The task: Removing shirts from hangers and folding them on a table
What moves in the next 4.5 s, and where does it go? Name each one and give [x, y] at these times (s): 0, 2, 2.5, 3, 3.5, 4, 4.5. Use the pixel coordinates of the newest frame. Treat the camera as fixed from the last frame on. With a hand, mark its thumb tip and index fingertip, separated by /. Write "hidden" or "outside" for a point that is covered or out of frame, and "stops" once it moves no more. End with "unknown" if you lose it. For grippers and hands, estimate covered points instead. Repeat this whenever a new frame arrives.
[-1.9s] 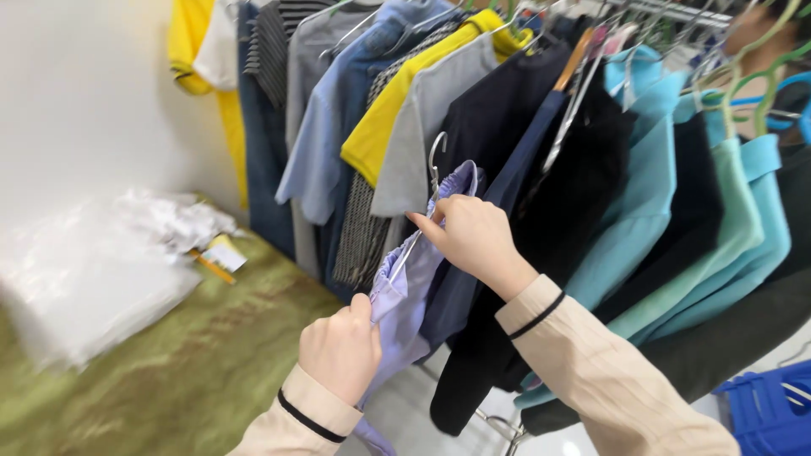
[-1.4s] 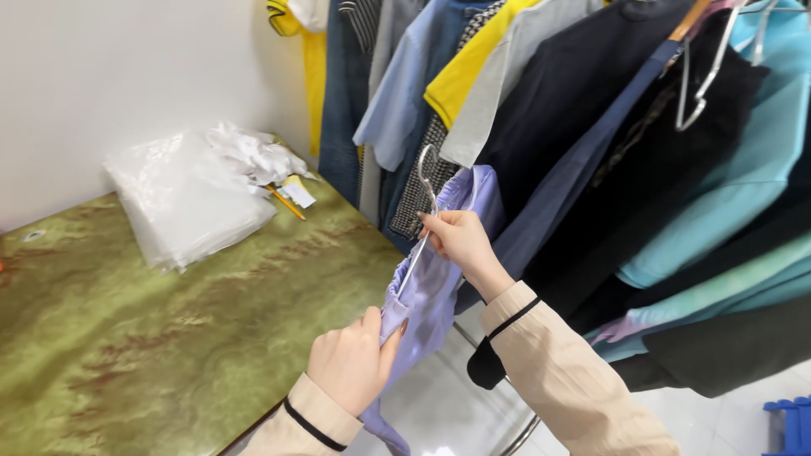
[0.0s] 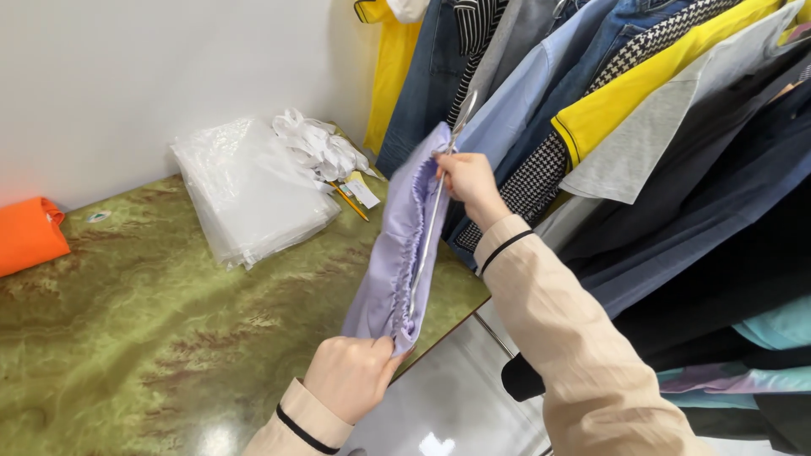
lavender shorts: [399, 253] hidden hidden [452, 235] [389, 275] [268, 334] [20, 249]
silver metal hanger: [440, 190] outside outside outside outside hidden hidden
right hand: [436, 155]/[441, 175] outside outside outside [478, 273]/[457, 211] [380, 281]/[370, 273] [238, 154]/[238, 155]

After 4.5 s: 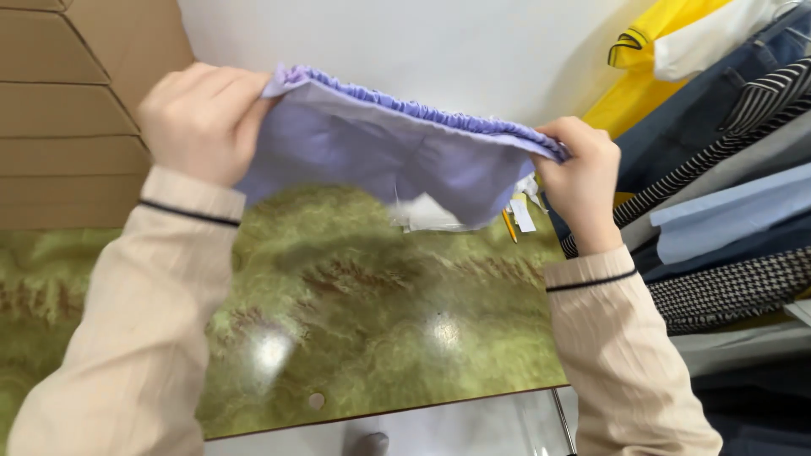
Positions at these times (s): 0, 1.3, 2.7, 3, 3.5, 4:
lavender shorts: [387, 152] [371, 279] [323, 295] [328, 297] [336, 293] [339, 299]
left hand: [283, 89]/[272, 93] [334, 350]/[317, 320] [329, 390]/[342, 354] [340, 392]/[338, 348] [328, 365]/[340, 344] [314, 318]/[309, 315]
right hand: [531, 146]/[533, 147] [465, 295]/[470, 292] [376, 326]/[391, 319] [383, 323]/[379, 322] [422, 327]/[407, 294] [374, 293]/[382, 288]

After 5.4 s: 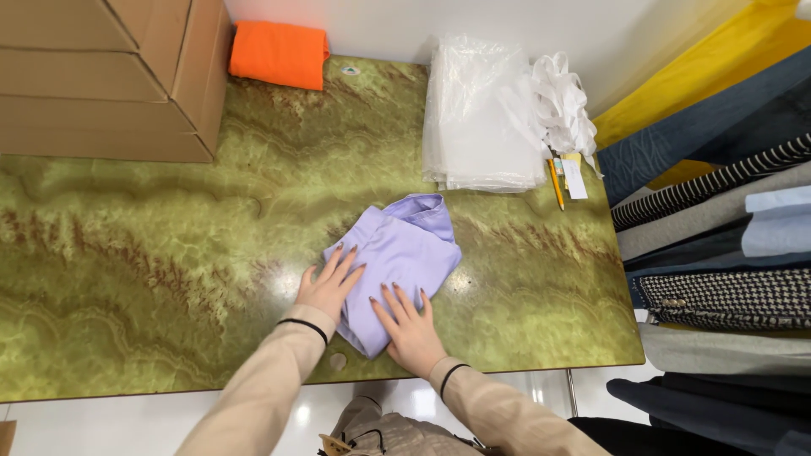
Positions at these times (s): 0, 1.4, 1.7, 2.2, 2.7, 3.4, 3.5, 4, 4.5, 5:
lavender shorts: [395, 263] [461, 273] [472, 269] [466, 267] [439, 268] [326, 182] [315, 163] [287, 102] [278, 97] hidden
left hand: [333, 300]/[362, 269] [438, 270]/[429, 250] [450, 260]/[439, 237] [453, 313]/[468, 267] [436, 312]/[439, 264] [312, 201]/[319, 183] [303, 184]/[311, 165] [279, 126]/[289, 110] [355, 199]/[363, 153] [522, 375]/[532, 358]
right hand: [396, 342]/[372, 301] [492, 283]/[498, 284] [475, 282]/[495, 261] [466, 289]/[480, 265] [459, 285]/[458, 261] [392, 242]/[395, 211] [389, 236]/[394, 205] [381, 220]/[386, 189] [402, 229]/[407, 211] [652, 426]/[649, 413]

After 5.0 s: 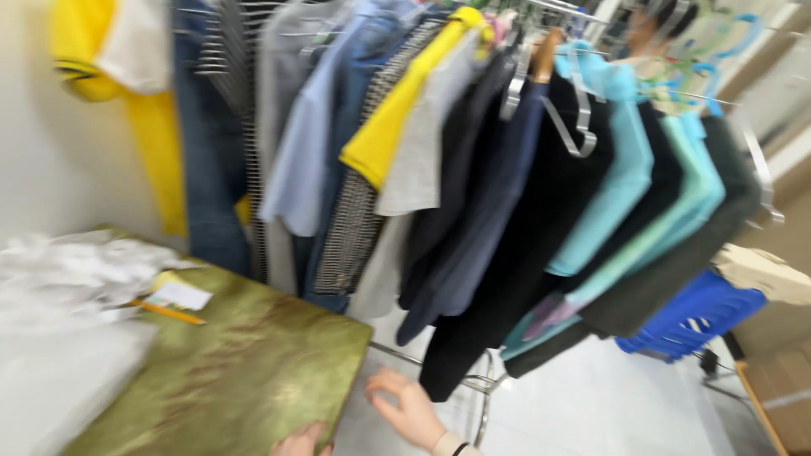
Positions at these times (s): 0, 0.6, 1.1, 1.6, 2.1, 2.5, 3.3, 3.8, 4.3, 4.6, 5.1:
light gray T-shirt: [416, 152] [416, 152] [430, 124] [431, 167] [456, 163] [458, 170] [439, 179] [434, 180] [484, 263] [523, 349] [512, 436]
silver metal hanger: hidden hidden [477, 16] [480, 15] [497, 9] [497, 11] [488, 3] [484, 9] [536, 117] [561, 242] [590, 327]
left hand: [330, 448]/[324, 423] [463, 192]/[461, 179] [439, 81]/[426, 72] [449, 72]/[435, 72] [451, 66]/[447, 73] [437, 77]/[428, 49] [444, 96]/[434, 58] [441, 101]/[434, 64] [460, 136]/[448, 105] [466, 214]/[462, 173] [440, 332]/[440, 334]
right hand: [371, 398]/[364, 391] [573, 182]/[563, 175] [473, 14]/[482, 8] [470, 24]/[473, 31] [496, 16]/[492, 23] [498, 18]/[492, 24] [485, 12]/[481, 18] [480, 12]/[479, 23] [541, 146]/[535, 150] [585, 270]/[580, 281] [622, 350]/[623, 366]

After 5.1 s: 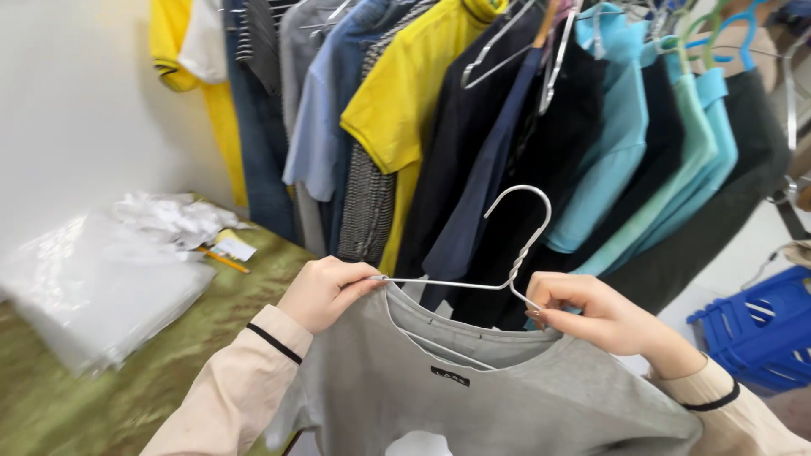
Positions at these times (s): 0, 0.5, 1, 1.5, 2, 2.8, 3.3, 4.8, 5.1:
light gray T-shirt: [475, 405] [321, 412] [257, 406] [244, 390] [248, 360] [294, 271] [346, 220] [245, 271] [202, 358]
silver metal hanger: [509, 286] [343, 304] [246, 310] [233, 297] [247, 213] [418, 83] [467, 23] [383, 46] hidden
left hand: [378, 280]/[382, 284] [217, 310]/[227, 313] [155, 315]/[161, 329] [145, 296]/[152, 302] [177, 275]/[179, 279] [298, 223]/[284, 236] [345, 195]/[331, 209] [221, 200]/[222, 210] [69, 275]/[77, 285]
right hand: [534, 310]/[540, 327] [368, 299]/[396, 324] [279, 306]/[326, 324] [275, 295]/[307, 321] [307, 229]/[309, 262] outside/[428, 43] outside [326, 296]/[314, 244] [307, 304]/[301, 304]

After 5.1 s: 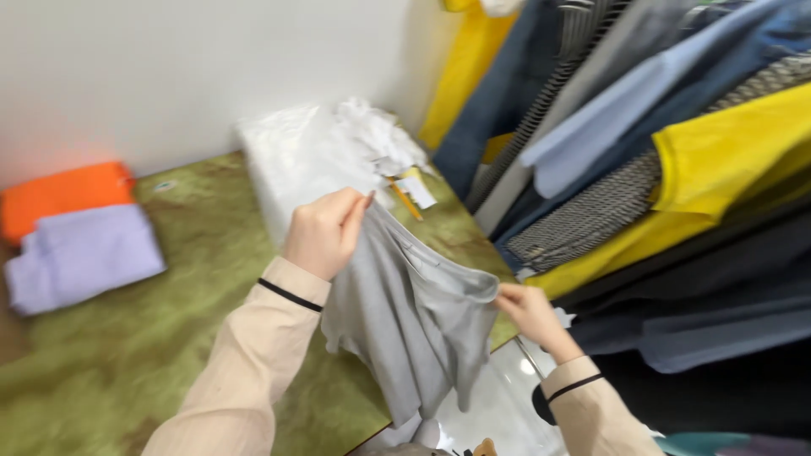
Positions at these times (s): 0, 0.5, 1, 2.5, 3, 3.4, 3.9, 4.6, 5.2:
light gray T-shirt: [408, 317] [315, 386] [288, 355] [279, 335] [271, 338] [238, 355] [257, 358] [259, 353] [188, 376]
left hand: [366, 203]/[365, 213] [209, 385]/[178, 369] [138, 367]/[133, 382] [134, 375]/[90, 381] [178, 378]/[138, 370] [172, 377]/[140, 368] [243, 358]/[204, 362] [217, 359]/[215, 365] [50, 416]/[45, 419]
right hand: [493, 300]/[486, 296] [419, 229]/[410, 233] [343, 195]/[341, 195] [362, 237]/[373, 241] [355, 216]/[354, 212] [209, 371]/[192, 356] [276, 347]/[272, 332] [280, 356]/[268, 348] [174, 390]/[161, 390]

